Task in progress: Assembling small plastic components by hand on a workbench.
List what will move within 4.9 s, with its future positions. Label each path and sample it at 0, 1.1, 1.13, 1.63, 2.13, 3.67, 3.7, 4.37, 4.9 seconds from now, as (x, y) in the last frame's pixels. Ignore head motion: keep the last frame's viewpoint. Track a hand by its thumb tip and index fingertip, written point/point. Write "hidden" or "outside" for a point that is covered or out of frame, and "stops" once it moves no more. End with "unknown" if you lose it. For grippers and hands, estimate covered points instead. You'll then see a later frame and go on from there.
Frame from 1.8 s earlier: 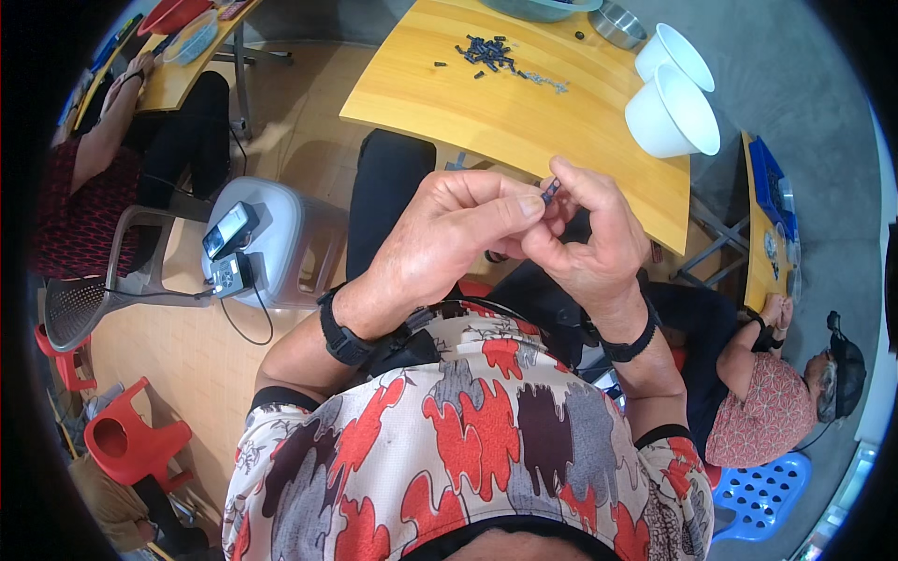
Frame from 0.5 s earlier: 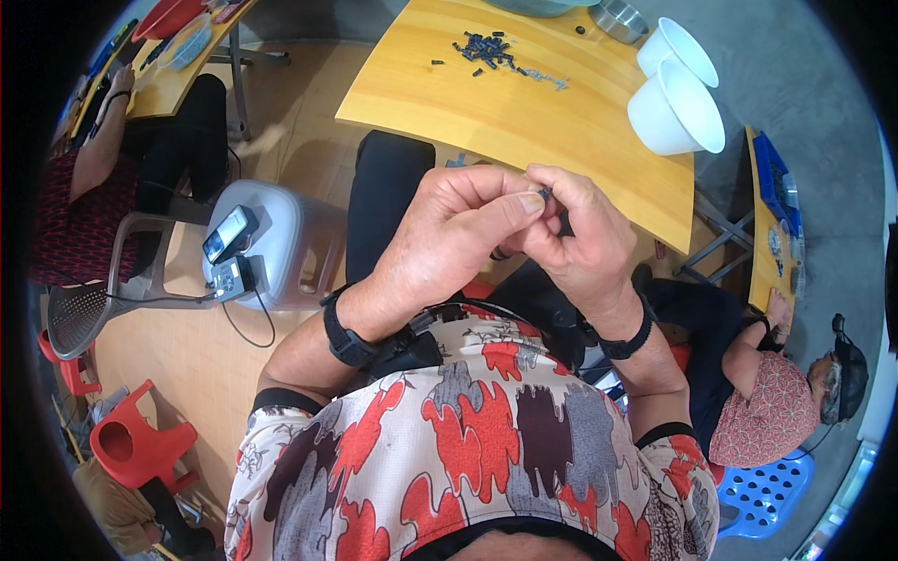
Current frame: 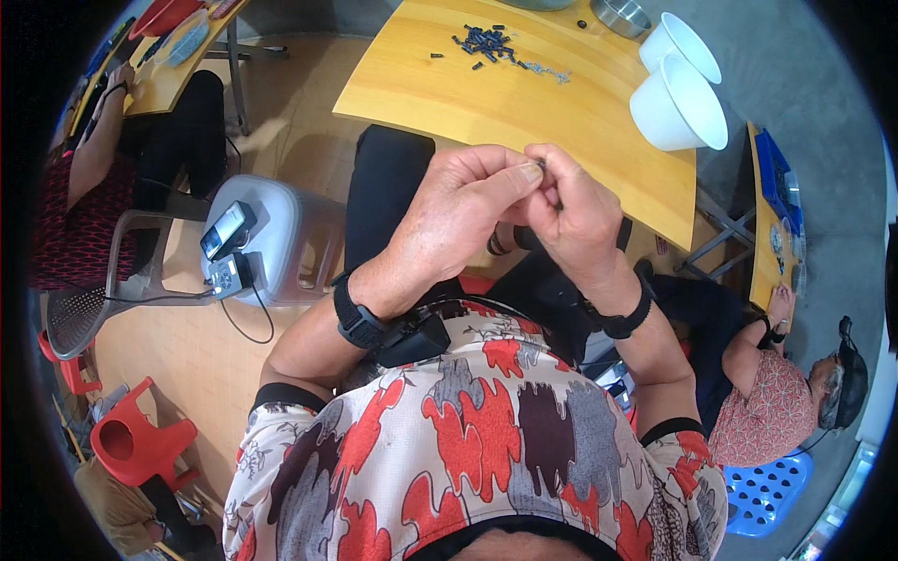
left hand: (528, 173)/(543, 195) (522, 185)/(541, 199) (521, 187)/(539, 199) (512, 185)/(524, 204) (521, 169)/(543, 187) (466, 149)/(484, 158) (466, 149)/(484, 158) (465, 148)/(483, 157) (463, 140)/(482, 148)
right hand: (522, 186)/(533, 155) (521, 198)/(533, 159) (521, 199)/(533, 162) (513, 198)/(521, 176) (523, 189)/(537, 153) (552, 81)/(549, 75) (552, 81)/(549, 76) (532, 84)/(532, 79) (553, 87)/(542, 83)

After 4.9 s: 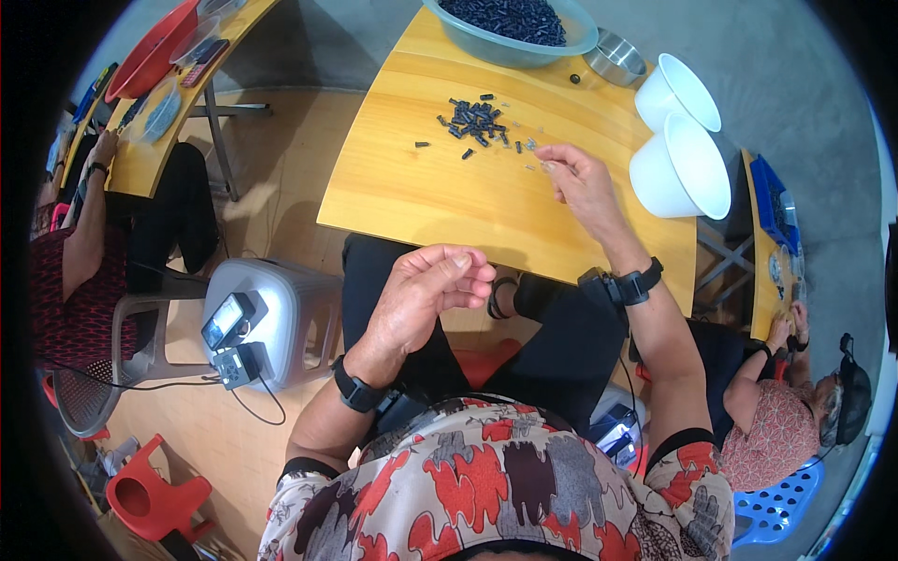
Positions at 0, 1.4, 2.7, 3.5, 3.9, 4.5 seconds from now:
small dark plastic sleeve: hidden (481, 138) (555, 329) (541, 341) (556, 362) (555, 343)
right hand: (550, 168)/(539, 162) (489, 145)/(493, 143) (579, 342)/(579, 327) (585, 361)/(589, 336) (585, 365)/(590, 352) (580, 348)/(590, 351)

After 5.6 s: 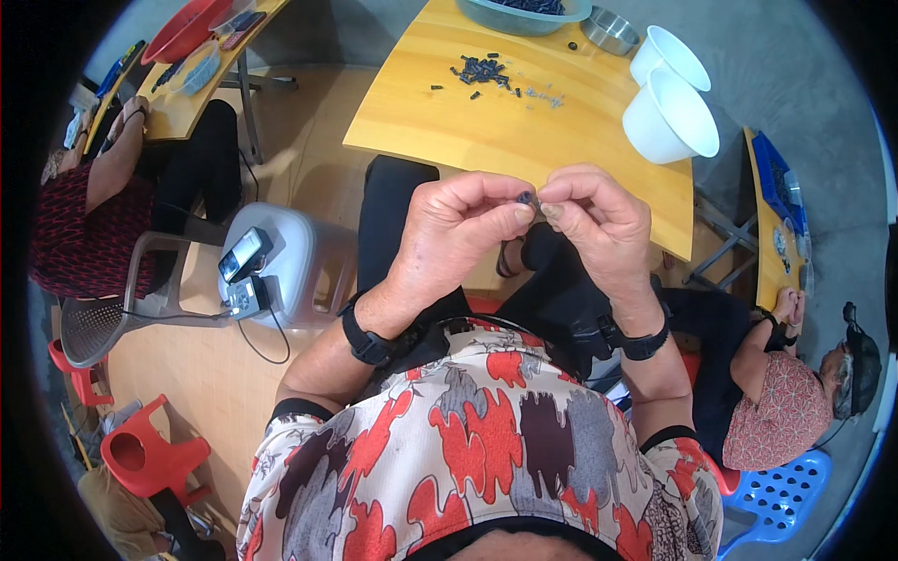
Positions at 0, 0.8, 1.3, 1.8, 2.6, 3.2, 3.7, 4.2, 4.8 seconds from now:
small dark plastic sleeve: (525, 198) (524, 215) (522, 206) (514, 205) (473, 186) (465, 168) (475, 173) (477, 175) (526, 185)
small dark plastic plug: (518, 93) (518, 93) (518, 93) (518, 93) (518, 93) (518, 93) (526, 102) (532, 118) (549, 164)
left hand: (519, 213)/(526, 196) (519, 227)/(527, 208) (518, 221)/(523, 206) (510, 221)/(517, 203) (469, 199)/(474, 184) (460, 180)/(468, 169) (470, 186)/(480, 171) (473, 188)/(482, 174) (518, 199)/(530, 183)
right hand: (549, 204)/(545, 197) (541, 214)/(546, 193) (533, 207)/(533, 196) (532, 211)/(523, 199) (533, 115)/(533, 109) (524, 93)/(523, 90) (537, 107)/(533, 99) (533, 105)/(527, 99) (552, 177)/(547, 154)

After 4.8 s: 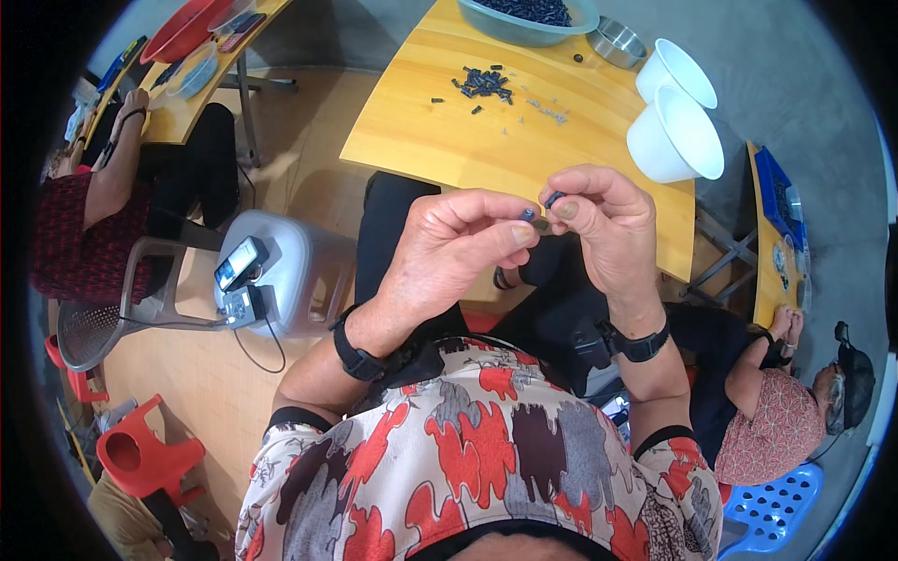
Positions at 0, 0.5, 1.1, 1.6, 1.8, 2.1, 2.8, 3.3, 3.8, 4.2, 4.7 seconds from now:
small dark plastic sleeve: (528, 216) (544, 237) (550, 254) (554, 255) (550, 251) (548, 248) (559, 258) (561, 257) (563, 221) (688, 131) hidden
small dark plastic plug: (553, 199) (556, 229) (564, 252) (567, 254) (563, 250) (556, 251) (566, 264) hidden hidden hidden hidden
left hand: (519, 232)/(532, 214) (535, 253)/(545, 239) (543, 271)/(553, 257) (541, 267)/(557, 256) (535, 262)/(555, 252) (534, 257)/(553, 254) (545, 265)/(569, 269) (548, 265)/(568, 272) (547, 224)/(567, 236) (513, 222)/(527, 226) unknown
right hand: (556, 209)/(551, 185) (559, 235)/(561, 217) (562, 256)/(563, 238) (565, 264)/(571, 233) (556, 272)/(569, 236) (537, 275)/(561, 234) (550, 264)/(572, 246) (545, 259)/(570, 249) (557, 237)/(569, 208) (677, 143)/(687, 125) (635, 126)/(635, 113)

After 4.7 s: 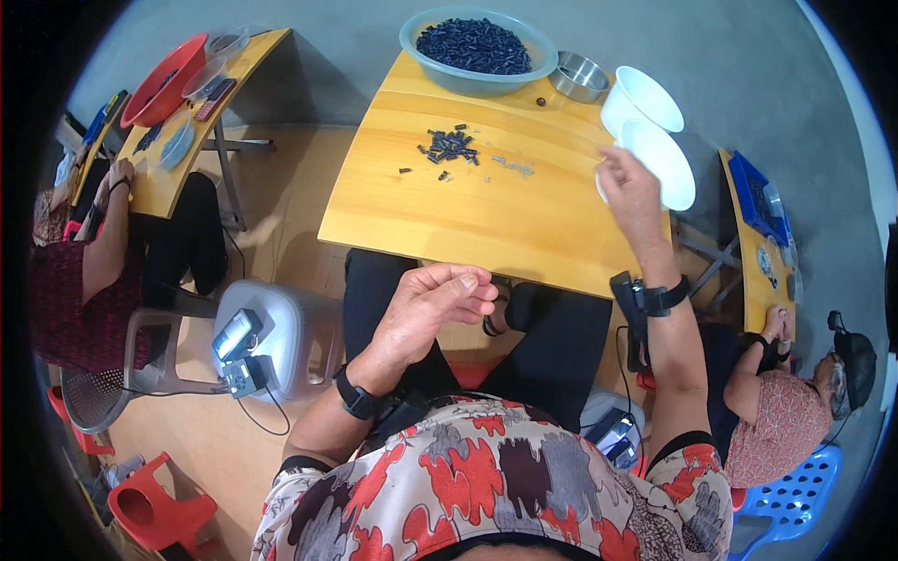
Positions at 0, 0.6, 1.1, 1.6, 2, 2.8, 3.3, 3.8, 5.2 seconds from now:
small dark plastic sleeve: hidden hidden hidden hidden (534, 203) (534, 203) (508, 200) (519, 206) (471, 265)
right hand: (602, 171)/(601, 157) (496, 148)/(483, 138) (482, 151)/(464, 145) (538, 160)/(522, 148) (523, 171)/(509, 162) (554, 219)/(548, 205) (510, 211)/(510, 200) (524, 214)/(523, 209) (547, 181)/(547, 174)

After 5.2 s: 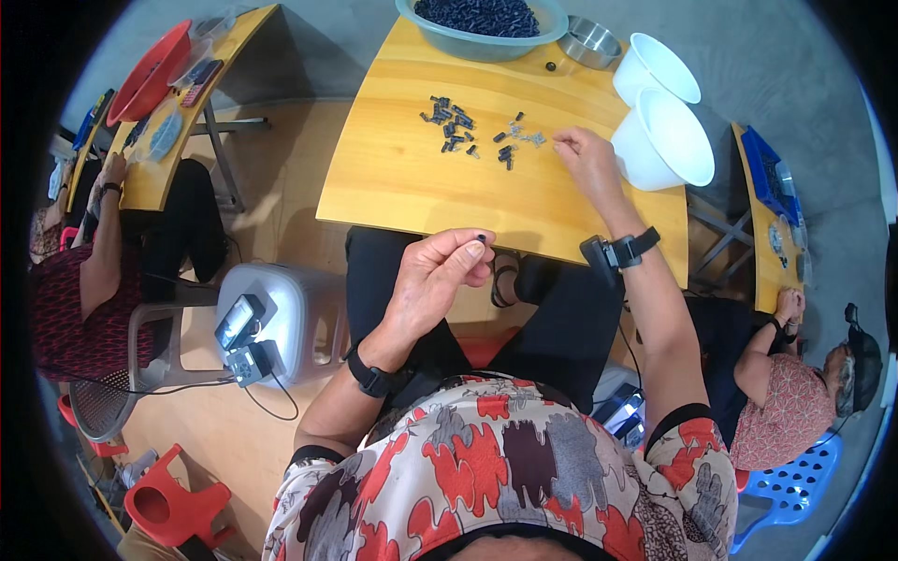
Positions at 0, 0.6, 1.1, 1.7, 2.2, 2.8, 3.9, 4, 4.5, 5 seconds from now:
small dark plastic sleeve: (481, 240) (479, 240) (498, 253) (538, 301) (538, 314) (535, 314) (535, 317) stops
tiny metal spring: hidden hidden (562, 189) (589, 288) (552, 316) hidden (543, 315) (545, 312) (542, 318) (539, 324)
left hand: (476, 250)/(488, 241) (472, 255)/(481, 239) (490, 270)/(500, 253) (530, 324)/(542, 300) (523, 337)/(540, 311) (526, 338)/(537, 314) (520, 332)/(535, 317) stops
right hand: (558, 147)/(558, 139) (545, 136)/(545, 130) (572, 192)/(561, 183) (595, 298)/(593, 275) (563, 317)/(559, 311) (555, 316)/(552, 311) (552, 313)/(546, 301) (554, 313)/(550, 299) (544, 334)/(549, 316) (546, 327)/(538, 314)

